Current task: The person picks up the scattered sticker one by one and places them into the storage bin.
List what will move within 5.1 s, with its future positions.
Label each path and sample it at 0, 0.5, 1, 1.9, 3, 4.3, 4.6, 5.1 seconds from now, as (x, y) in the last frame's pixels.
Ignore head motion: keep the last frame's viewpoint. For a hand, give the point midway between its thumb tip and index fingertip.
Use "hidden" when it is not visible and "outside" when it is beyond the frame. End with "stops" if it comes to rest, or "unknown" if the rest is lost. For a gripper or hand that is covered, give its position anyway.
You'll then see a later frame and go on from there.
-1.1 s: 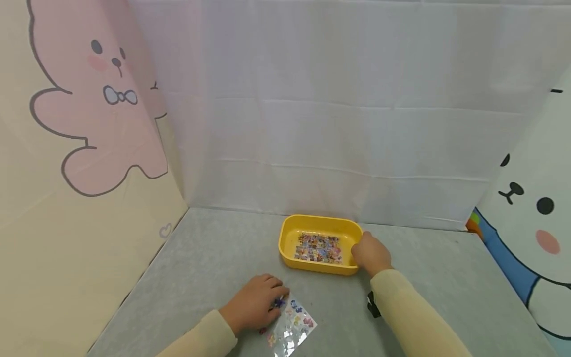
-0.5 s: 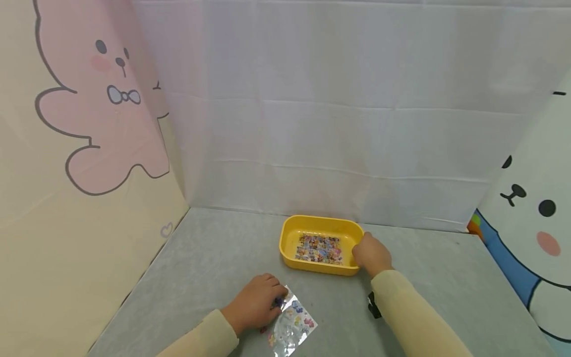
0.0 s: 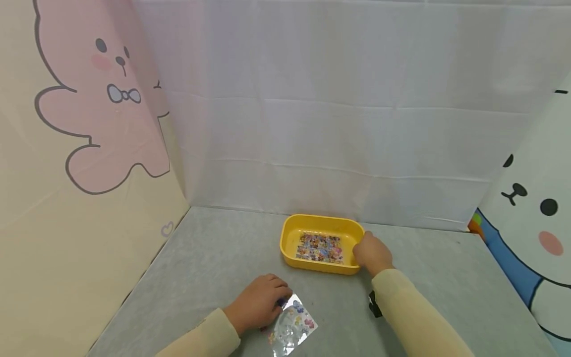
clear sticker sheet with colorful cartoons: (289, 324) (290, 325) (288, 326) (294, 301) (303, 279) (320, 248) (318, 243) (321, 239)
left hand: (286, 302) (288, 302) (286, 302) (286, 287) (290, 265) (309, 237) (308, 228) (312, 226)

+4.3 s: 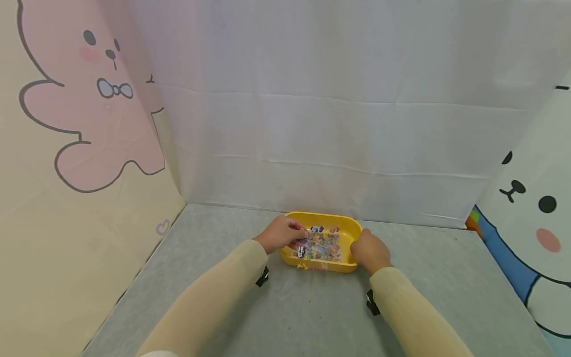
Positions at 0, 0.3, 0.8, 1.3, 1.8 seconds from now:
left hand: (306, 235) (305, 227) (310, 224) (312, 229) (303, 234)

